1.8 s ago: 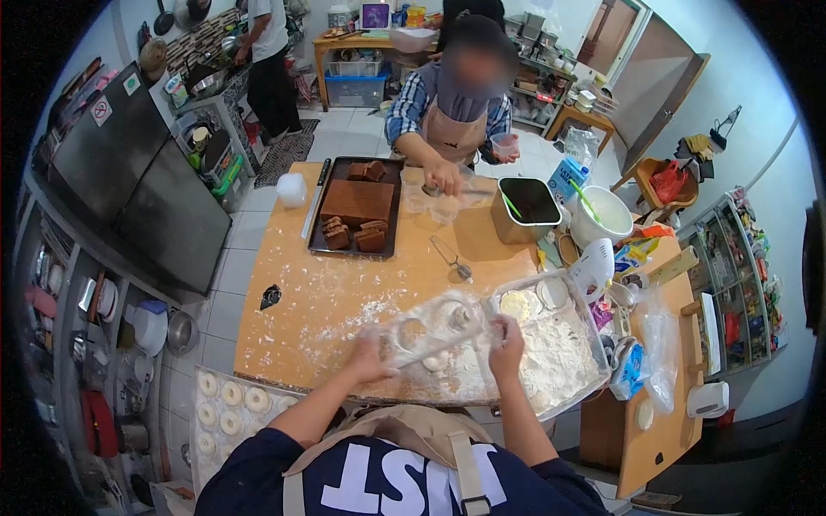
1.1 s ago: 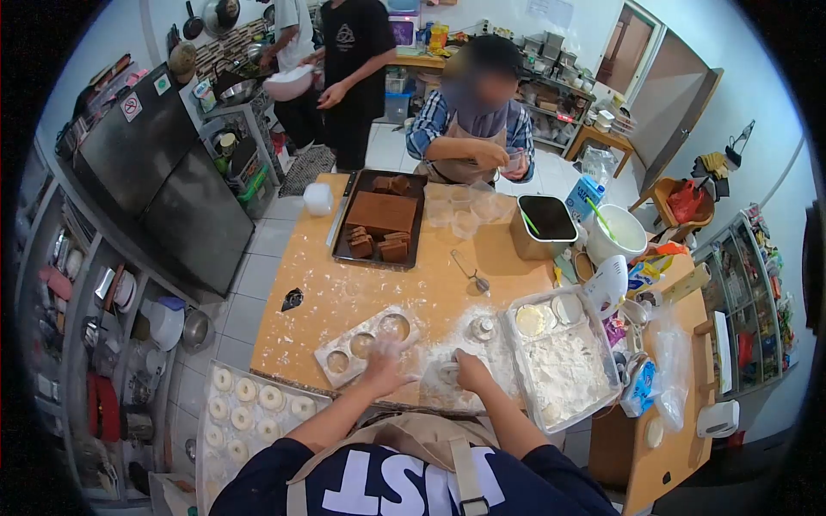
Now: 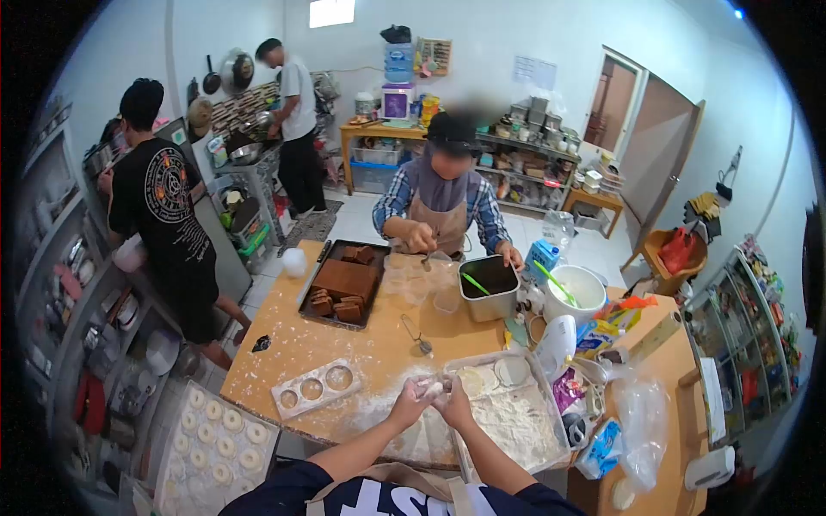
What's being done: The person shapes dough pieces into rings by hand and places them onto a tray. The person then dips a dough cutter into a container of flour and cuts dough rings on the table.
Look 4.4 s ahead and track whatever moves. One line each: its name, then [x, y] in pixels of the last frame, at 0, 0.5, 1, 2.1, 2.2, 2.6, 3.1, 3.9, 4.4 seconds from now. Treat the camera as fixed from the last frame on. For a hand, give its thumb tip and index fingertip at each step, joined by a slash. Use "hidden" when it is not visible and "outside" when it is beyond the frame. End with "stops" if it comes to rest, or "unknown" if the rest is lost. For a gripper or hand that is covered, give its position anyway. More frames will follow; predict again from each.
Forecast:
pale dough ring: [435, 388] [416, 387] [424, 387] [222, 439] [215, 447] [187, 462] [189, 476] [171, 478] [168, 483]
left hand: [433, 392]/[427, 379] [395, 381]/[402, 374] [396, 379]/[412, 377] [197, 426]/[221, 423] [190, 428]/[214, 429] [163, 453]/[184, 448] [168, 465]/[188, 464] [157, 483]/[167, 473] [149, 480]/[162, 474]
right hand: [433, 397]/[447, 379] [416, 392]/[426, 359] [423, 387]/[427, 364] [210, 415]/[213, 419] [198, 424]/[203, 428] [175, 435]/[180, 441] [172, 456]/[175, 457] [156, 460]/[161, 460] [155, 468]/[159, 468]

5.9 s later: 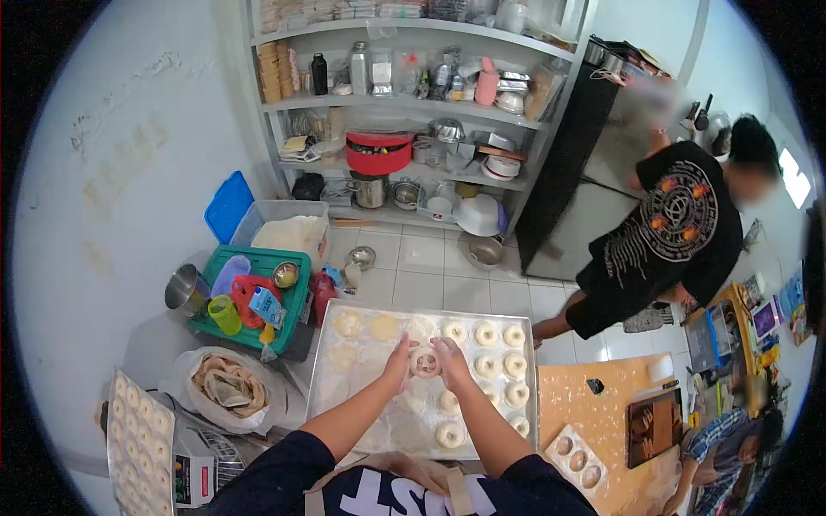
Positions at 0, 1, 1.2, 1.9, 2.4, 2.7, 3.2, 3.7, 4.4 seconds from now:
white three-hole dough mold board: [577, 461] [577, 461] [577, 461] [577, 461] [577, 461] [577, 461] [577, 461] [581, 464] outside
pale dough ring: [426, 362] [423, 326] [423, 324] [429, 329] stops
left hand: [403, 332]/[420, 343] [413, 338]/[419, 327] [409, 339]/[417, 326] [430, 356]/[426, 324] [420, 374]/[409, 329] [477, 354]/[378, 345] [601, 477]/[635, 449] [563, 478]/[594, 452] outside
right hand: [434, 341]/[430, 341] [441, 334]/[433, 321] [436, 339]/[425, 328] [453, 352]/[453, 336] [469, 419]/[487, 382] outside outside outside outside

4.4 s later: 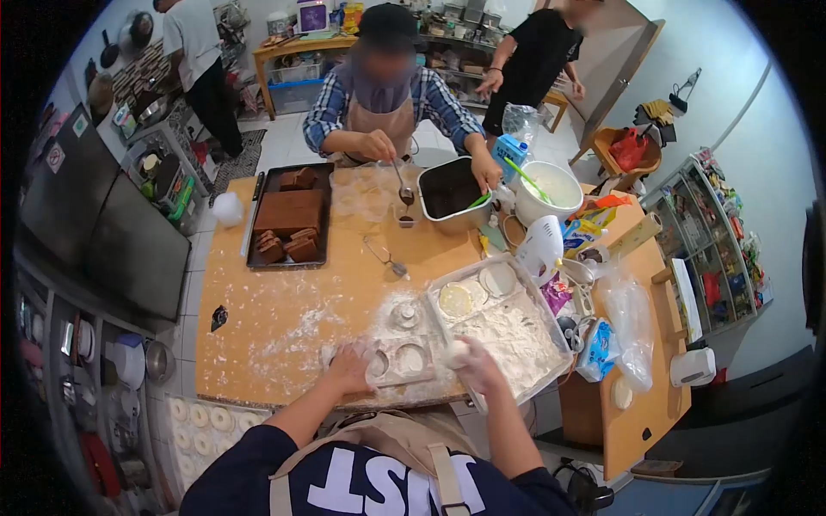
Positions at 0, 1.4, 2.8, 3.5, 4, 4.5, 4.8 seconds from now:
pale dough ring: [456, 353] hidden hidden [371, 362] stops
small round metal dough cutter: [405, 313] [372, 361] [372, 360] [382, 352] [371, 362] [378, 347] [374, 359]
left hand: [377, 391]/[375, 347] [349, 381]/[351, 348] stops
right hand: [456, 356]/[453, 339] [376, 363]/[371, 361] [380, 363]/[371, 358] [389, 353]/[381, 348] [378, 365]/[373, 361] [376, 352]/[377, 347] [383, 363]/[377, 361]

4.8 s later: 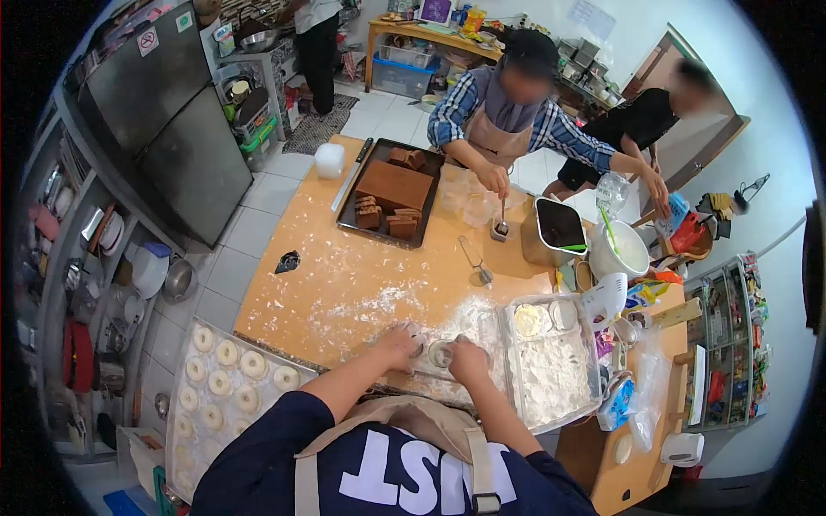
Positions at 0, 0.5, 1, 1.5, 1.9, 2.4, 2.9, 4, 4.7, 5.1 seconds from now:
white three-hole dough mold board: [441, 355] [441, 355] [441, 355] [441, 355] [441, 355] [441, 355] [441, 355] [441, 354] [363, 321] [365, 320]
small round metal dough cutter: [444, 352] [438, 355] [452, 350] [438, 353] [459, 339] [439, 353] [471, 321] [477, 317] stops
left hand: [410, 371]/[424, 338] [411, 371]/[425, 337] [409, 371]/[425, 336] [408, 372]/[425, 337] [410, 371]/[425, 336] [409, 371]/[425, 336] [410, 373]/[426, 335] [410, 373]/[426, 334] [348, 358]/[333, 318] [391, 357]/[380, 316]
right hand: [457, 358]/[450, 354] [447, 358]/[442, 354] [456, 354]/[454, 345] [445, 358]/[442, 355] [460, 345]/[458, 336] [448, 357]/[443, 353] [479, 326]/[476, 317] [462, 344]/[463, 331] [450, 353]/[447, 347] [447, 354]/[443, 346]

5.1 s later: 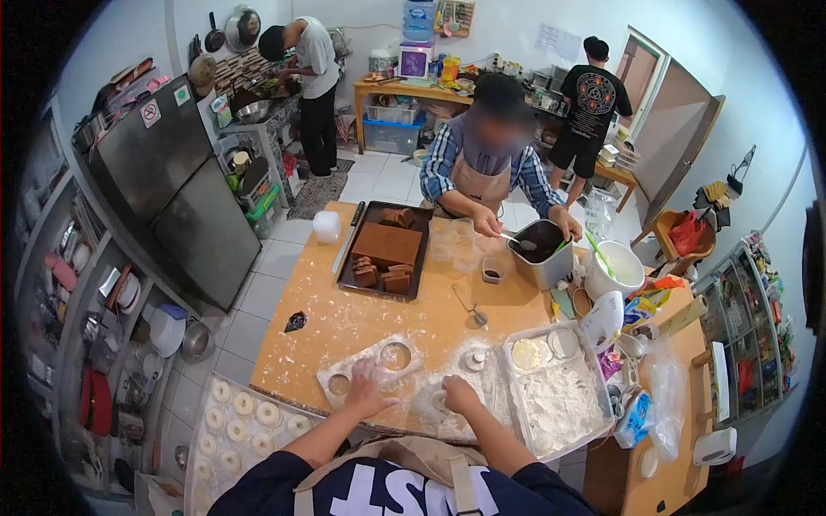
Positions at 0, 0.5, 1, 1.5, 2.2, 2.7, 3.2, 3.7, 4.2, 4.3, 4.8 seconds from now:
pale dough ring: [440, 400] [452, 381] [481, 376] [506, 380] [503, 386] [507, 382] [505, 385] [502, 385] [510, 381] [509, 382] [514, 390]
left hand: [394, 401]/[380, 364] [449, 386]/[447, 364] [485, 381]/[474, 364] [491, 375]/[494, 366] [478, 369]/[495, 373] [475, 365]/[495, 369] [487, 355]/[497, 368] [480, 357]/[497, 366] [481, 361]/[498, 366] [481, 360]/[498, 365] [491, 356]/[506, 367]
right hand: [449, 395]/[445, 387] [448, 385]/[464, 370] [474, 386]/[487, 369] [499, 385]/[521, 353] [505, 387]/[504, 368] [513, 361]/[507, 362] [506, 357]/[499, 360] [495, 365]/[488, 368] [518, 356]/[512, 352] [516, 358]/[510, 354] [508, 364]/[502, 363]

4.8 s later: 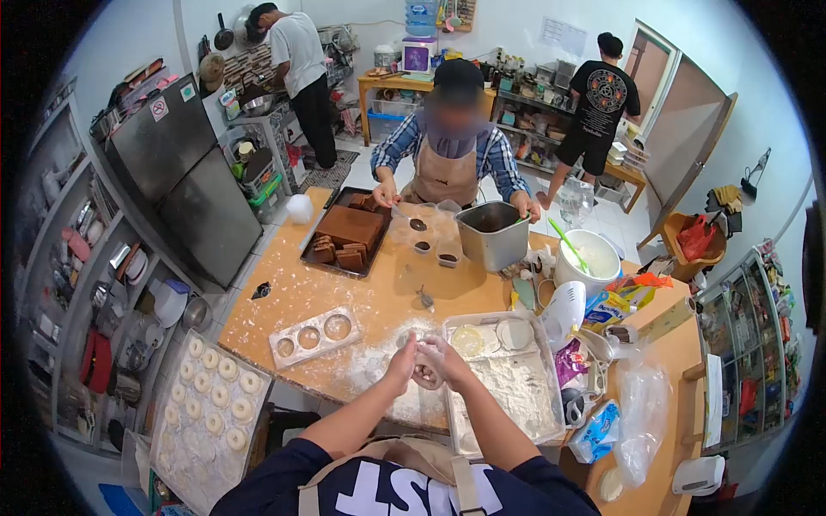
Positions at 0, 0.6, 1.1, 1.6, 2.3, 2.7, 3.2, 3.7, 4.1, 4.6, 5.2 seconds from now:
pale dough ring: [427, 370] [427, 365] [365, 370] [245, 393] [197, 431] [204, 435] [198, 437] [198, 437] [195, 420] stops
left hand: [407, 331]/[427, 346] [406, 331]/[425, 345] [328, 334]/[352, 344] [207, 382]/[227, 385] [163, 431]/[176, 426] [170, 436]/[184, 438] [193, 449]/[185, 437] [193, 448]/[183, 436] [191, 441]/[177, 428] [202, 439]/[182, 424] [288, 372]/[262, 348]
right hand: [423, 342]/[422, 341] [427, 335]/[428, 332] [350, 344]/[350, 345] [222, 378]/[225, 378] [170, 416]/[174, 418] [185, 425]/[191, 421] [191, 434]/[185, 432] [190, 432]/[180, 428] [194, 415]/[186, 404] [297, 373]/[298, 360] [480, 443]/[478, 431]

